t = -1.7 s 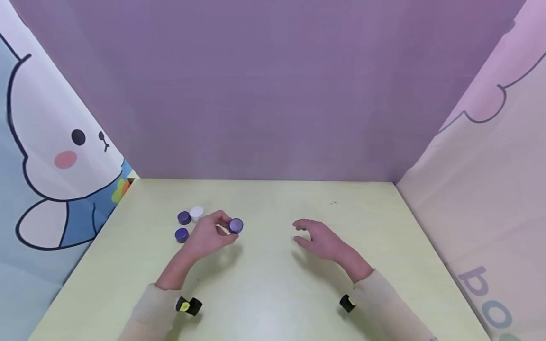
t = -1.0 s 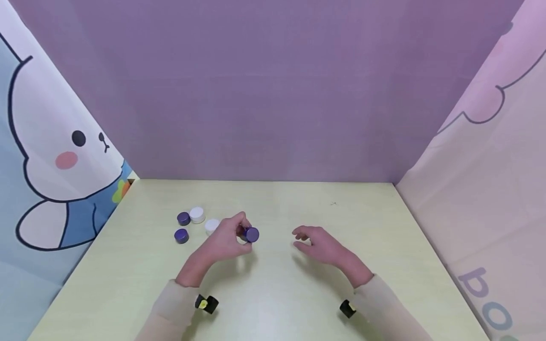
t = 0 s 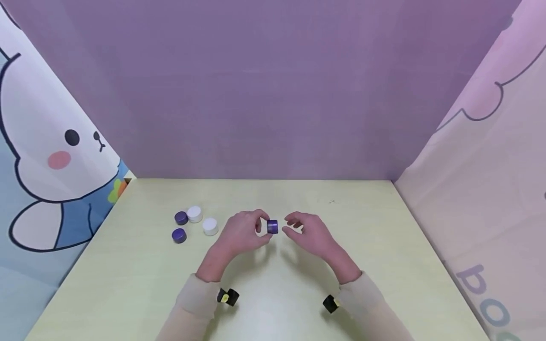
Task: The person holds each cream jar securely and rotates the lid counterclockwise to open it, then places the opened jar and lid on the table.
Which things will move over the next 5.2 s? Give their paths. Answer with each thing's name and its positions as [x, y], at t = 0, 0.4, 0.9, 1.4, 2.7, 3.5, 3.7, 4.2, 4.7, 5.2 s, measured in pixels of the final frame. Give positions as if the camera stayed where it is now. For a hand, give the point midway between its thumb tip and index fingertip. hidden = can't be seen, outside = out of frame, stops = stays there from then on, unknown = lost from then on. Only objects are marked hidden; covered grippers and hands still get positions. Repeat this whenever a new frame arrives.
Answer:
left hand: [267, 229] [272, 231] [275, 224] [274, 224] [277, 231] [276, 236] stops
right hand: [282, 224] [284, 224] [290, 221] [287, 219] [276, 228] [273, 233] stops

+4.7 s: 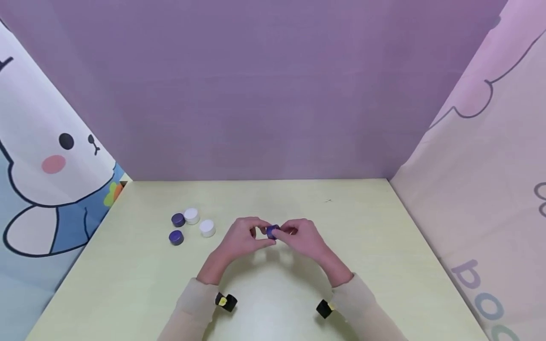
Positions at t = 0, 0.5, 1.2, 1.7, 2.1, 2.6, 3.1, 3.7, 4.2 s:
right hand: [273, 235] [273, 234] [279, 235] [272, 237] [272, 239] [275, 229] [272, 232] [271, 232] [272, 223]

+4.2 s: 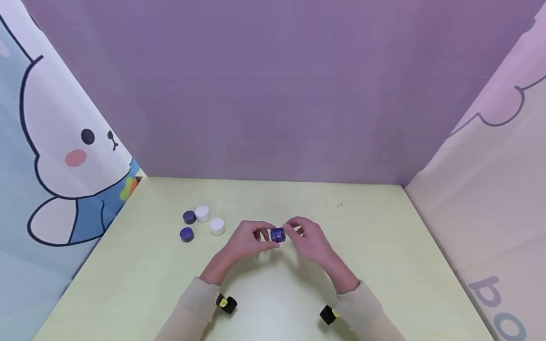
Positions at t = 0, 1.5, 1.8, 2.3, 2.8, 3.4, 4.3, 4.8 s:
purple jar lid with white liner: [282, 234] [285, 239] [286, 239] [294, 241] [310, 238] [325, 232] [345, 224] [351, 220]
right hand: [281, 226] [280, 240] [282, 241] [291, 243] [308, 241] [322, 234] [343, 224] [351, 222]

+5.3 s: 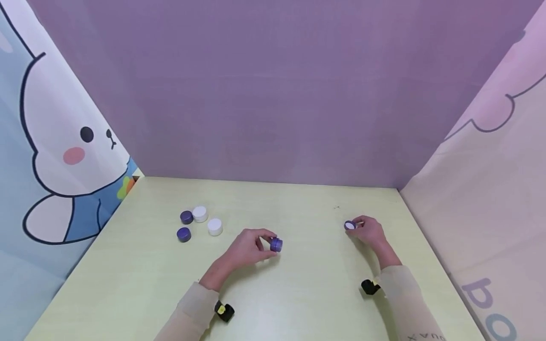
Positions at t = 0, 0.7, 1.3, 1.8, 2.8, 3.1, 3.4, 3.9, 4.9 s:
small purple cream jar: [276, 245] [273, 247] [271, 243] [270, 236] [277, 215] [277, 213] stops
left hand: [275, 247] [272, 251] [272, 247] [272, 239] [278, 218] [278, 216] [275, 214] [274, 213] [270, 209]
right hand: [349, 227] [348, 228] [348, 228] [348, 228] [305, 216] [303, 221] [303, 225] [302, 228] [298, 232]

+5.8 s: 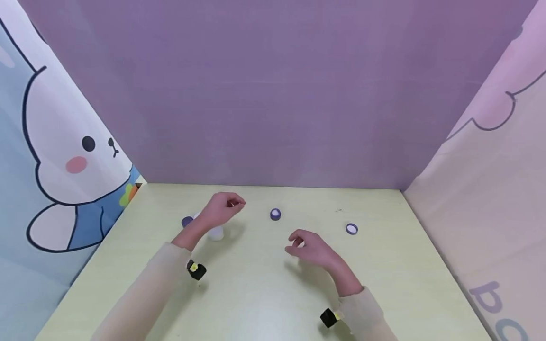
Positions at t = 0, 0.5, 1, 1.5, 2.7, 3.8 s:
left hand: [243, 205] [217, 219] [192, 230] [179, 239] [184, 242] [192, 235]
right hand: [286, 245] [285, 253] [288, 256] [295, 256] stops

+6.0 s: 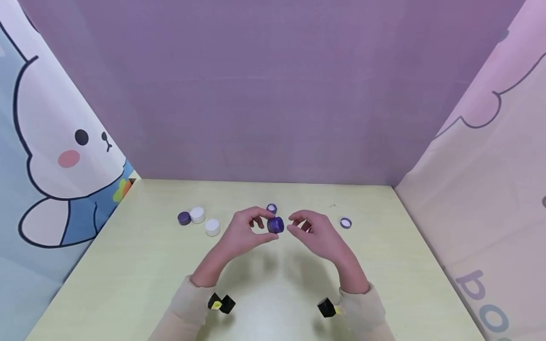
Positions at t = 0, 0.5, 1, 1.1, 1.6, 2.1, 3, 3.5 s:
right hand: [287, 225] [281, 232] [277, 230] [277, 230] [278, 233] stops

